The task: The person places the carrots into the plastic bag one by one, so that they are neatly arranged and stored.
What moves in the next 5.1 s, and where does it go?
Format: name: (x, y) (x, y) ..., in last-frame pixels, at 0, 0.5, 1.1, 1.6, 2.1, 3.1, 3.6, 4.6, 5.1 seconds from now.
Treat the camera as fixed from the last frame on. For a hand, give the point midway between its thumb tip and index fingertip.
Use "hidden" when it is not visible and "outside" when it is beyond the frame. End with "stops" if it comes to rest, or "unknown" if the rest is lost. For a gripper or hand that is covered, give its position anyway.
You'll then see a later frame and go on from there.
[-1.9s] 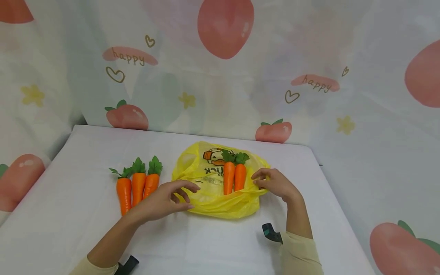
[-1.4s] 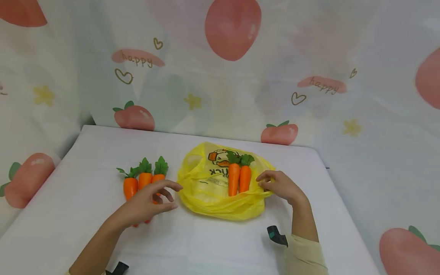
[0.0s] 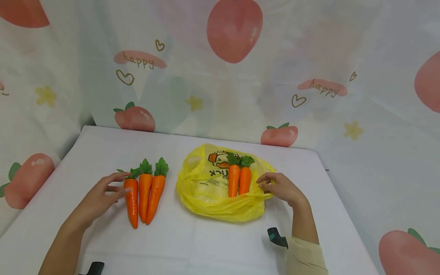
orange toy carrot with green leaves: (131, 198) (131, 198) (131, 198) (133, 198) (134, 199) (132, 193) (143, 195) (171, 200) (182, 201)
left hand: (140, 181) (140, 184) (144, 189) (145, 191) (147, 194) (146, 184) (155, 186) (179, 194) (192, 196)

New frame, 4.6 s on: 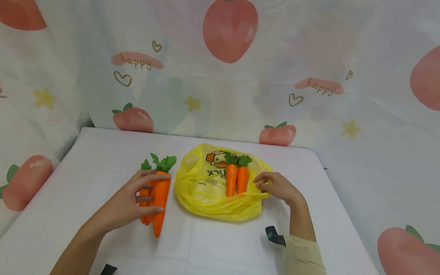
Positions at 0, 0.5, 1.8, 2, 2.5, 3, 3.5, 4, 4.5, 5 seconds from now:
orange toy carrot with green leaves: (161, 197) (172, 198) (205, 199) (208, 198) (214, 195) (226, 190) (223, 186) (222, 182) (222, 179) (221, 177)
left hand: (175, 193) (188, 195) (220, 196) (223, 195) (229, 190) (240, 185) (237, 180) (235, 176) (234, 171) (233, 170)

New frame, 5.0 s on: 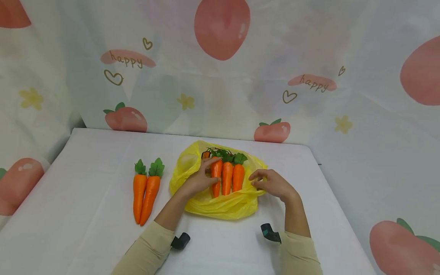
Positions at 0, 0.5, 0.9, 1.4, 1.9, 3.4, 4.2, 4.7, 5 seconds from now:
left hand: (228, 168) (229, 172) (229, 172) (228, 173) (228, 173) (222, 172) (222, 179) (215, 187) (208, 192)

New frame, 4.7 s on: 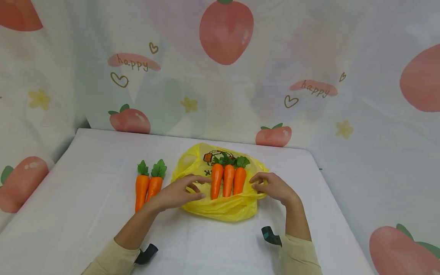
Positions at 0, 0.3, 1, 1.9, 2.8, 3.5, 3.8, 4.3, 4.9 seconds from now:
left hand: (217, 188) (210, 194) (194, 200) (165, 192) (151, 184) (153, 186) (154, 188) (153, 188) (152, 185)

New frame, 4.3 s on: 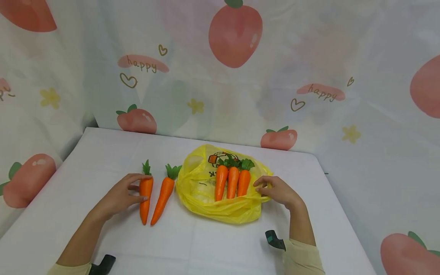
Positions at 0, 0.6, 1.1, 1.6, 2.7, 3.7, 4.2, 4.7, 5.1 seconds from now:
orange toy carrot with green leaves: (145, 196) (143, 192) (147, 192) (155, 196) (169, 201) (196, 202) (204, 200) (211, 199) (213, 197)
left hand: (159, 188) (158, 184) (162, 183) (169, 187) (184, 194) (210, 195) (217, 194) (224, 191) (226, 191)

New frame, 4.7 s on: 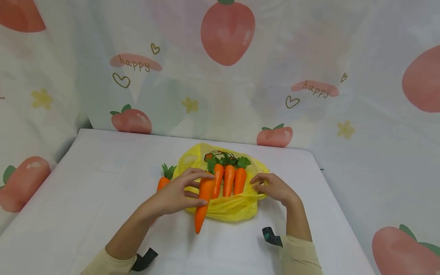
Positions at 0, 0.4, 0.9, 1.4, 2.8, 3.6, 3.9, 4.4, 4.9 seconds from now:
orange toy carrot with green leaves: (205, 198) (207, 196) (209, 193) (213, 196) (208, 182) (207, 181) stops
left hand: (219, 190) (222, 190) (223, 186) (228, 190) (221, 172) (219, 172) stops

